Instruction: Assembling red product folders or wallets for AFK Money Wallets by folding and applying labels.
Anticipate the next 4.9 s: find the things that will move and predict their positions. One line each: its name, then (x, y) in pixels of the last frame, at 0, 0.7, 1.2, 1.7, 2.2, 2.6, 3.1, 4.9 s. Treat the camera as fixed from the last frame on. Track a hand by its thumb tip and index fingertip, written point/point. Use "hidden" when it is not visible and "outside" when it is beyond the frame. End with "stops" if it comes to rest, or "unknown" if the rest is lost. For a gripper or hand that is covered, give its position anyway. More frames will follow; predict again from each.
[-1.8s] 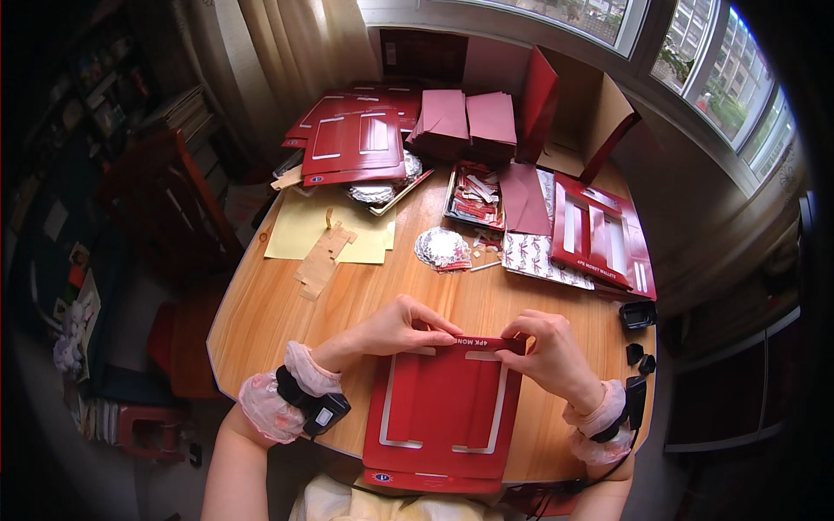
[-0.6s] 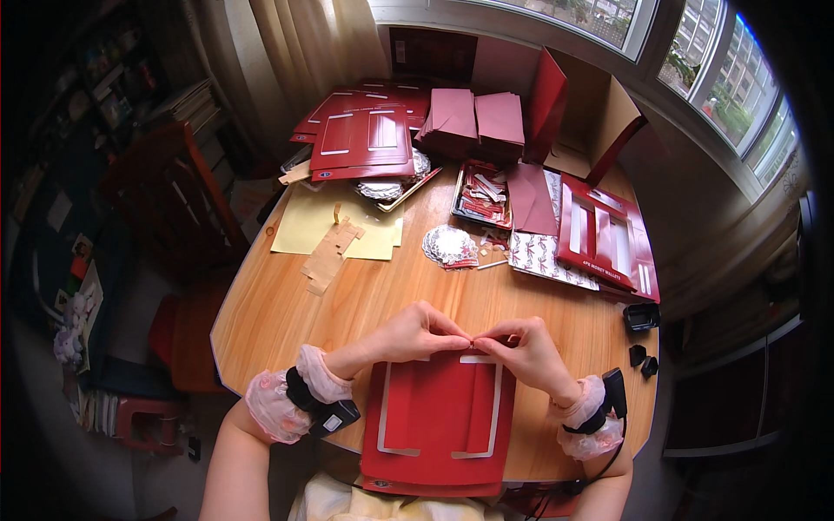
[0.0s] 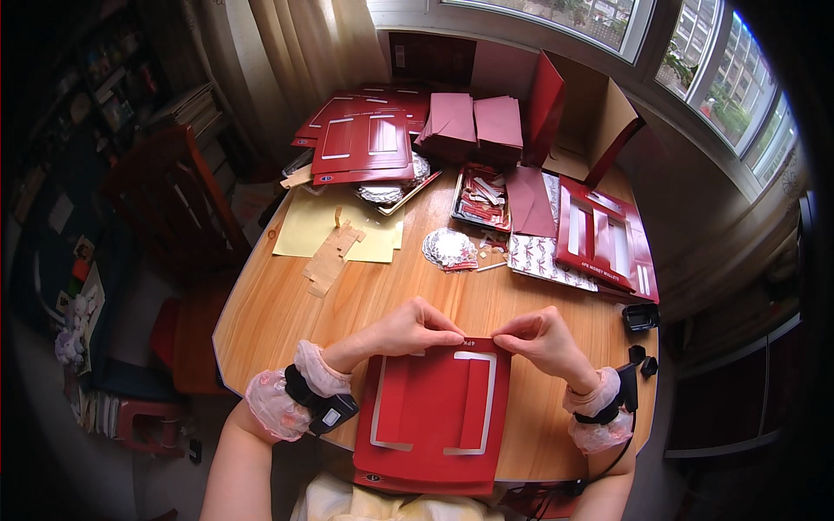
red money wallet folder: (433, 413) (446, 390) (460, 383) (473, 385) (473, 378) (458, 395) (444, 418) (446, 423)
left hand: (459, 340)/(462, 340) (443, 315)/(448, 312) (437, 304)/(442, 301) (435, 301)/(446, 302) (438, 300)/(447, 292) (445, 318)/(449, 313) (457, 348)/(452, 347) (459, 349)/(452, 346)
right hand: (497, 339)/(494, 340) (517, 322)/(513, 320) (538, 318)/(534, 319) (546, 319)/(543, 319) (551, 316)/(547, 318) (536, 326)/(533, 327) (512, 344)/(509, 347) (516, 350)/(514, 352)

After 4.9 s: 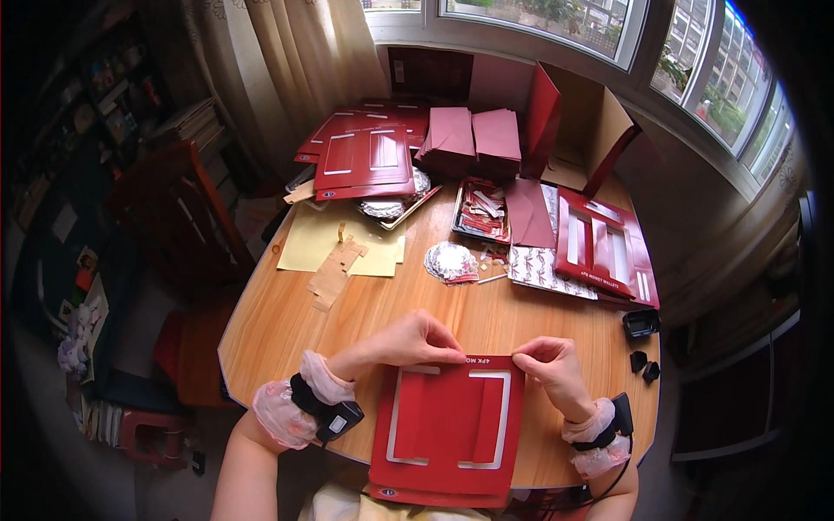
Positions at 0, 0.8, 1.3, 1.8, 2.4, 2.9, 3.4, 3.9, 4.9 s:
red money wallet folder: (450, 429) (459, 437) (455, 426) (473, 409) (487, 396) (474, 402) (479, 393) (512, 243) (499, 252)
left hand: (461, 356)/(455, 353) (478, 366)/(476, 366) (469, 356)/(470, 355) (446, 332)/(450, 327) (438, 313)/(449, 310) (445, 324)/(465, 310) (446, 333)/(463, 319) (451, 317)/(456, 311) (444, 298)/(446, 271)
right hand: (518, 356)/(516, 358) (500, 364)/(498, 365) (528, 357)/(526, 356) (550, 340)/(548, 340) unknown

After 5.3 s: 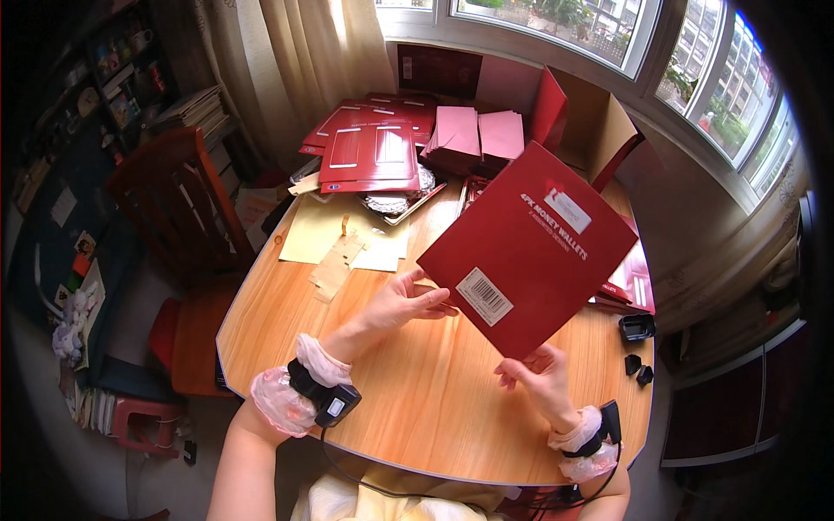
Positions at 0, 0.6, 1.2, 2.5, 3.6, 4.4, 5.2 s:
red money wallet folder: (528, 250) (518, 326) (465, 392) (481, 389) (485, 401) stops
left hand: (443, 291)/(450, 276) (445, 315)/(464, 310) (449, 320)/(457, 312) (443, 307)/(445, 300) (375, 230)/(377, 233) (383, 240)/(385, 240) (369, 229)/(370, 232)
right hand: (506, 361)/(504, 353) (568, 342)/(558, 330) (534, 343)/(525, 319) (553, 320)/(553, 324) (544, 323)/(544, 326) stops

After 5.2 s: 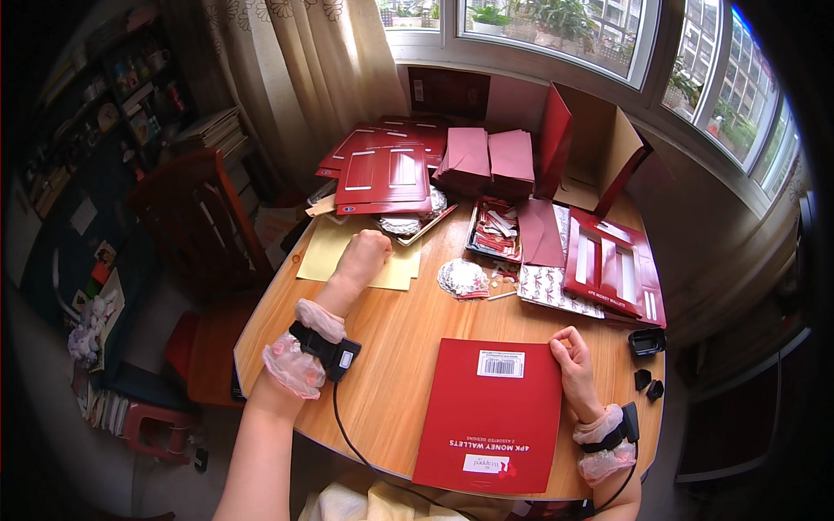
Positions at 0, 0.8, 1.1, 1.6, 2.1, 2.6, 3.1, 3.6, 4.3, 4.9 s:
small strip of adhesive tape: hidden hidden (419, 278) (489, 334) (494, 337) (503, 344) (504, 346) (505, 342) (498, 352) (500, 346)
left hand: (384, 250)/(384, 252) (384, 253)/(384, 250) (415, 268)/(417, 269) (478, 341)/(484, 339) (483, 341)/(487, 338) (486, 348)/(491, 341) (490, 352)/(494, 345) (491, 347)/(492, 341) (490, 348)/(495, 354) (490, 344)/(488, 343)
right hand: (554, 340)/(554, 341) (553, 341)/(553, 342) (557, 342)/(557, 343) (558, 340)/(558, 344) (541, 354)/(542, 359) (519, 341)/(510, 357) (516, 336)/(511, 352) (519, 341)/(518, 345) (504, 362)/(503, 360) (506, 351)/(506, 349)

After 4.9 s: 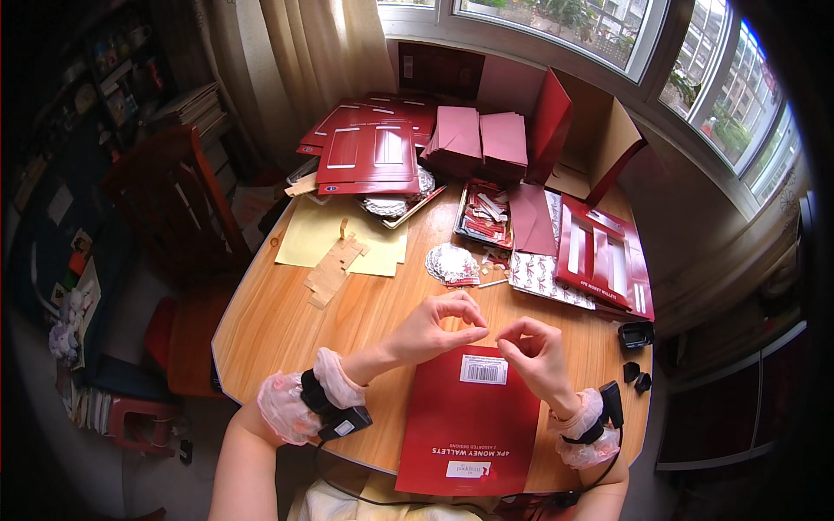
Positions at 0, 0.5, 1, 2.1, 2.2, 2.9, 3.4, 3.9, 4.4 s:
red money wallet folder: (472, 421) (472, 421) (472, 421) (472, 421) (472, 421) (474, 419) (472, 420) (481, 435) (477, 438)
small strip of adhesive tape: (493, 337) (513, 318) (502, 325) (495, 333) (496, 333) (521, 312) (496, 334) (491, 339) (496, 342)
left hand: (483, 336)/(480, 334) (482, 326)/(483, 322) (482, 324)/(486, 315) (486, 335)/(484, 335) (487, 335)/(485, 335) (439, 347)/(424, 326) (444, 363)/(436, 327) (443, 377)/(438, 348) (473, 378)/(469, 372)
right hand: (499, 343)/(498, 340) (510, 326)/(514, 310) (505, 328)/(508, 328) (500, 329)/(501, 331) (501, 329)/(502, 332) (521, 321)/(522, 321) (489, 381)/(497, 334) (488, 387)/(493, 338) (491, 390)/(498, 339)

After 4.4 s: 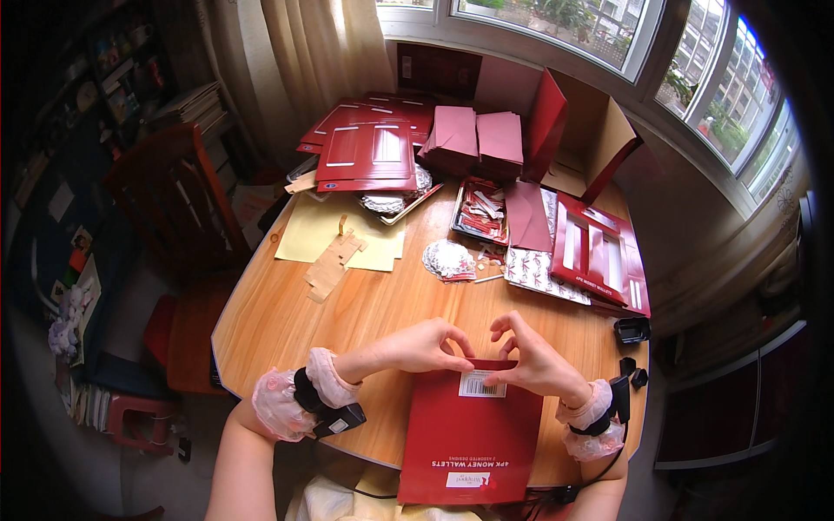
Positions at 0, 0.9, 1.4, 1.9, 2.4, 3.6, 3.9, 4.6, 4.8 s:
small strip of adhesive tape: (491, 336) (487, 352) (486, 349) (485, 350) hidden hidden hidden hidden hidden
left hand: (469, 372)/(465, 367) (472, 363)/(479, 359) (473, 359)/(479, 355) (473, 358)/(479, 355) (479, 354)/(475, 357) (482, 354)/(474, 360) (477, 355)/(474, 357) (479, 360)/(483, 357) (478, 360)/(483, 358)
right hand: (486, 384)/(494, 333) (495, 353)/(499, 352) (494, 349)/(498, 348) (494, 352)/(499, 348) (493, 354)/(502, 344) (502, 358)/(509, 332) (494, 354)/(491, 348) (499, 360)/(504, 358) (503, 360)/(507, 359)

